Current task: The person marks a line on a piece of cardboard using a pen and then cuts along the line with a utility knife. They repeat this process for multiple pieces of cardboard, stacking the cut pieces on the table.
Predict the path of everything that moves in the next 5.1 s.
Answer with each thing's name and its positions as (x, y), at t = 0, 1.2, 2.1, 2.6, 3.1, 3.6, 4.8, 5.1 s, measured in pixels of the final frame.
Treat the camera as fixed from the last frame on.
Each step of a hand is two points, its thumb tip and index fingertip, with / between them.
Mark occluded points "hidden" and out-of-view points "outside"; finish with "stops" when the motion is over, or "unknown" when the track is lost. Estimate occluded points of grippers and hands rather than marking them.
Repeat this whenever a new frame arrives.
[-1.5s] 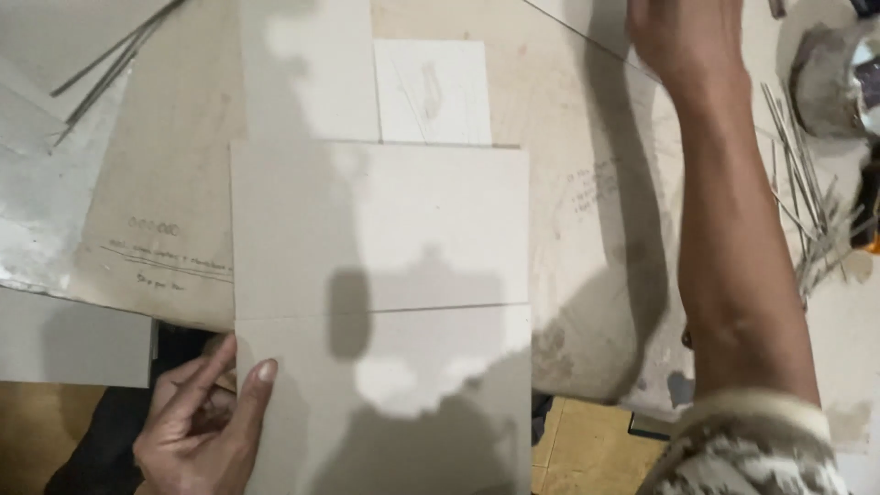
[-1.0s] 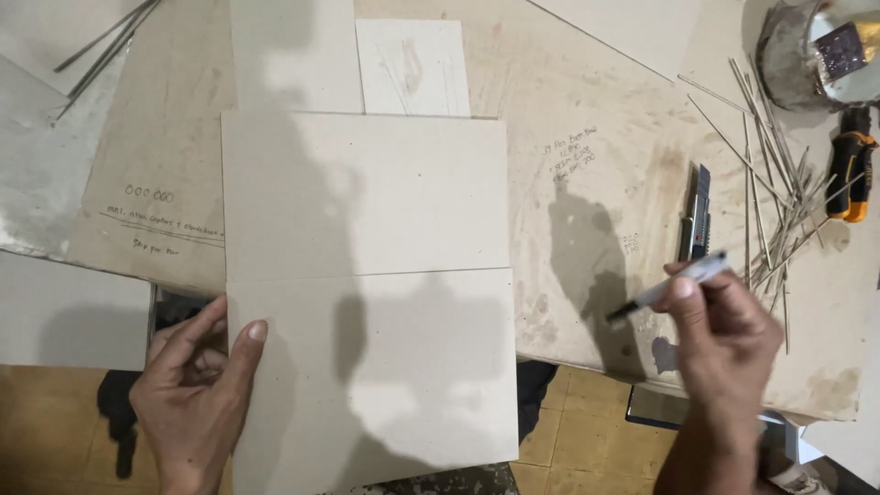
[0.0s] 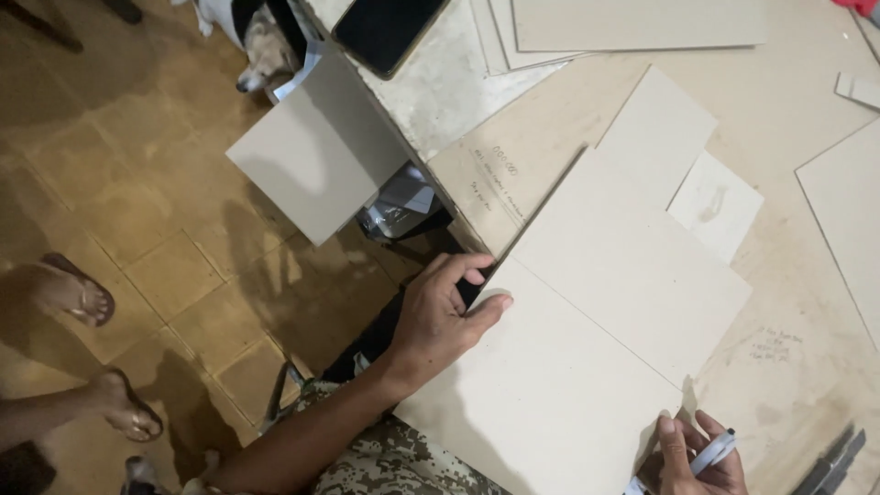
white pen with black grip: (711, 452) (762, 480) (759, 486) (748, 482) stops
large grey cardboard sheet: (539, 401) (544, 403) (585, 403) stops
right hand: (669, 415)/(692, 414) (729, 445)/(739, 434) (725, 441)/(729, 432) (715, 435)/(717, 427) stops

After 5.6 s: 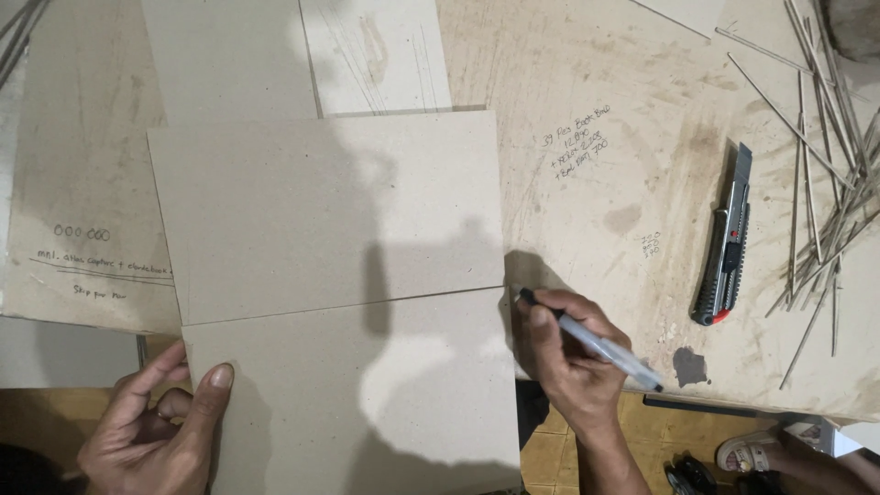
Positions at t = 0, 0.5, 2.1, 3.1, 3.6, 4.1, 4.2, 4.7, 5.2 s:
white pen with black grip: (591, 340) (552, 377) (510, 223) hidden hidden (556, 213) (531, 242) (517, 228) (515, 229)
large grey cardboard sheet: (352, 407) (354, 408) (330, 241) (358, 247) (298, 241) (357, 245) (353, 259) (338, 243) (340, 239)
left hand: (221, 369)/(178, 346) (217, 366)/(175, 345) (209, 197)/(152, 172) (180, 200)/(154, 174) (172, 200)/(174, 181) (186, 197)/(186, 176) (199, 203)/(175, 176) (232, 204)/(166, 175) (228, 197)/(159, 172)
right hand: (537, 315)/(538, 298) (533, 356)/(535, 333) (492, 198)/(510, 174) (535, 199)/(558, 186) unknown

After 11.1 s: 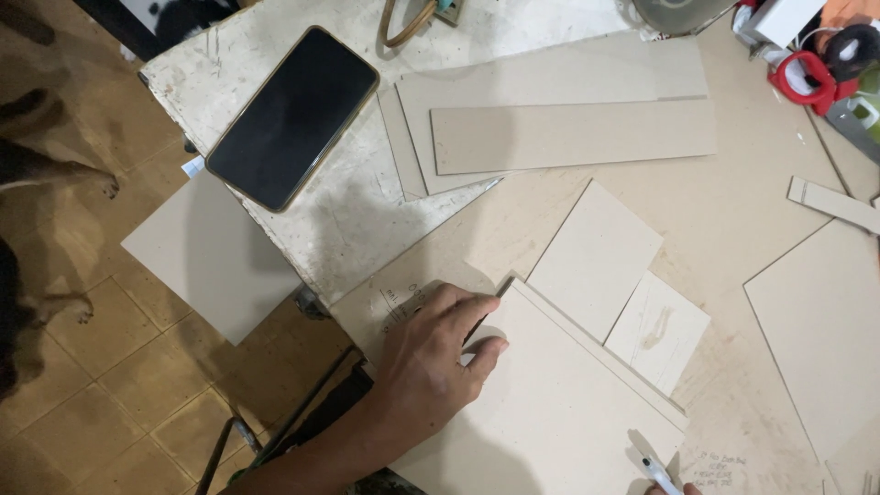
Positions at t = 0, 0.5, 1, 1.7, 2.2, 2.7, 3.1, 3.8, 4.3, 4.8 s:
white pen with black grip: hidden hidden (657, 488) (645, 492) (659, 491) (652, 487) (652, 488) (643, 485) outside outside
large grey cardboard sheet: (536, 412) (538, 413) (536, 426) (547, 439) (559, 435) (556, 431) (555, 431) (552, 431) (570, 453) outside
left hand: (499, 341)/(495, 305) (508, 351)/(497, 305) (505, 355)/(508, 314) (501, 350)/(489, 303) (508, 351)/(485, 305) (499, 352)/(483, 304) (496, 350)/(480, 300) (496, 349)/(484, 302) (520, 358)/(505, 309) (474, 431)/(450, 350)

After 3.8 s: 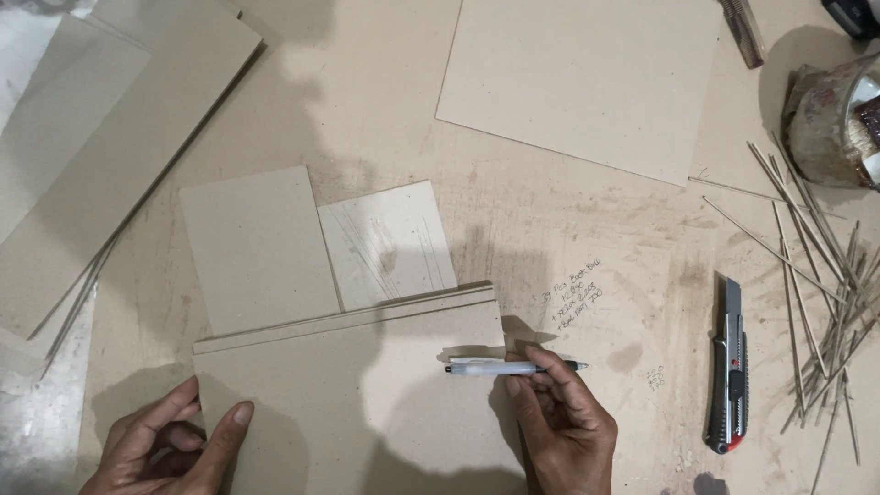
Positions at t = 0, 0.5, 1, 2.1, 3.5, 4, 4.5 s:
white pen with black grip: (512, 368) (521, 389) (828, 423) (761, 420) (817, 448) outside (800, 455)
large grey cardboard sheet: (355, 419) (361, 437) (641, 365) (627, 353) (673, 344) outside (663, 365)
stack of grey cardboard sheets: (345, 319) (345, 319) (345, 319) (379, 403) (383, 396) stops
left hand: (242, 402)/(191, 378) (243, 403)/(191, 378) outside/(159, 465) outside outside/(232, 491) outside outside/(259, 492)
right hand: (511, 390)/(531, 349) (513, 409)/(541, 369) (789, 437)/(856, 428) (761, 442)/(802, 439) (770, 456)/(838, 450) outside (737, 479)/(781, 480)

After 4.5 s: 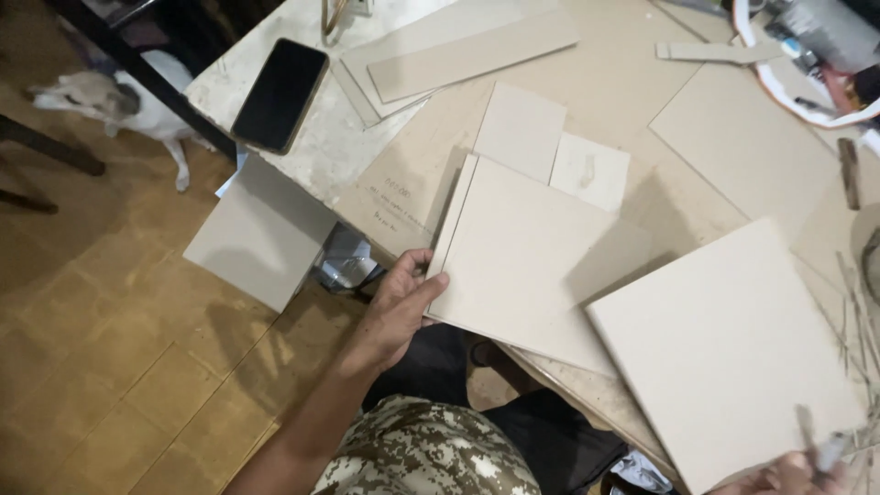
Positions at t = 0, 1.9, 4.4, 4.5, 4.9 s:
white pen with black grip: (828, 455) hidden (771, 411) (764, 412) (754, 414)
large grey cardboard sheet: (729, 360) hidden (649, 324) (642, 321) (637, 319)
stack of grey cardboard sheets: (533, 265) (246, 129) (250, 250) (250, 263) (244, 260)
left hand: (445, 274)/(444, 259) (128, 214)/(123, 200) (225, 248)/(244, 264) (225, 246)/(239, 265) unknown

